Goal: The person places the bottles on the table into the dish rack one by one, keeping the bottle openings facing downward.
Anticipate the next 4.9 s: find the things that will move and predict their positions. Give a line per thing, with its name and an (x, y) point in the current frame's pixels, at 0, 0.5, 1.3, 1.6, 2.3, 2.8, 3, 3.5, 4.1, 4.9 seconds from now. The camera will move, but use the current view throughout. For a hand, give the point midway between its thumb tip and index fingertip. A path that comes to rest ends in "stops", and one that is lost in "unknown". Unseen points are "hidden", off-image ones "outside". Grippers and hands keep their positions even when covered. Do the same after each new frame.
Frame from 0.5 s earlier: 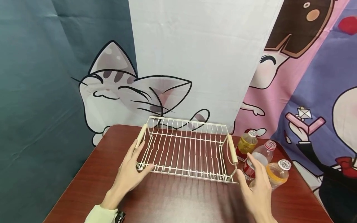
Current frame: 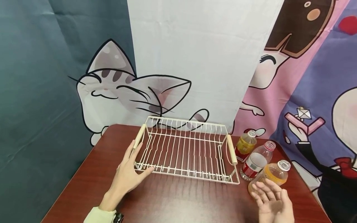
clear bottle with orange label: (271, 177) (271, 177) (268, 179) (268, 179) (272, 182) (280, 178) (279, 177) (269, 173) (244, 165) (225, 163)
left hand: (146, 155) (146, 154) (146, 154) (146, 154) (146, 155) (146, 155) (146, 154) (144, 152) (143, 150) (177, 156)
right hand: (275, 185) (291, 194) (266, 183) (265, 184) (269, 186) (281, 182) (282, 181) (274, 175) (254, 166) (235, 165)

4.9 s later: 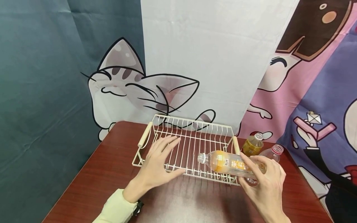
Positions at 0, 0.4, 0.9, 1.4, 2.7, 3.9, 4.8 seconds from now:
clear bottle with orange label: (232, 164) (227, 165) (220, 166) (219, 169) (229, 165) (220, 158) (220, 154)
left hand: (183, 155) (199, 163) (209, 167) (209, 169) (205, 175) (196, 171) (155, 155)
right hand: (241, 166) (236, 168) (232, 169) (230, 170) (259, 166) (228, 153) (228, 147)

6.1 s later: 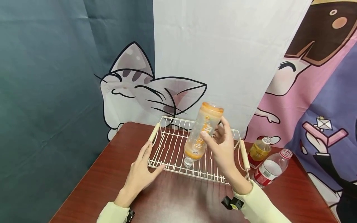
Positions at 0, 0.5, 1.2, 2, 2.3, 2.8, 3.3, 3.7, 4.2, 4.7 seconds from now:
clear bottle with orange label: (203, 133) (185, 117) (178, 111) (177, 116) (174, 120) (173, 123) stops
right hand: (208, 123) (190, 106) (181, 100) (181, 105) (177, 110) (175, 115) stops

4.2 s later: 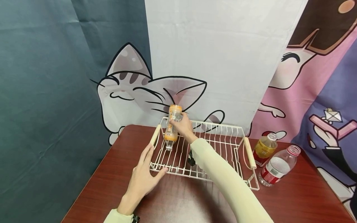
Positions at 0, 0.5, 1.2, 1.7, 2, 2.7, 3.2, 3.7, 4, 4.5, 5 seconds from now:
right hand: (175, 116) (175, 116) (178, 113) (186, 112) (194, 114) (229, 132) (254, 155) (286, 171) (298, 169) (280, 169) (277, 169)

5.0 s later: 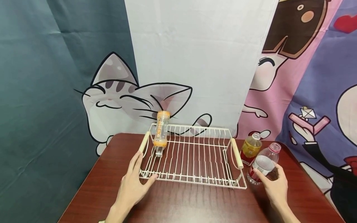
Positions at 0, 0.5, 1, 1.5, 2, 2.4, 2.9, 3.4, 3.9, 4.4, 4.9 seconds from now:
clear bottle with red and white label: (263, 164) (267, 161) (266, 160) (255, 163) (237, 165) (225, 168) (216, 172) (212, 173) (215, 171) (212, 159) (216, 159)
left hand: (148, 164) (149, 163) (149, 162) (150, 162) (175, 167) (191, 170) (204, 172) (206, 176) (201, 174) (195, 171) (197, 175)
right hand: (263, 167) (266, 164) (265, 164) (258, 163) (243, 166) (232, 168) (223, 172) (220, 174) (220, 170) (242, 162) (224, 152)

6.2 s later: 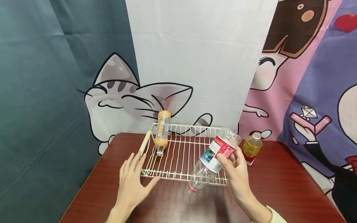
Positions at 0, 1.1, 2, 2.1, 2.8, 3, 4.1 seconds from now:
clear bottle with red and white label: (215, 159) (206, 147) (186, 121) (185, 120) (180, 117) (179, 119) (177, 131)
right hand: (222, 149) (213, 135) (190, 108) (187, 106) (182, 105) (181, 107) (178, 120)

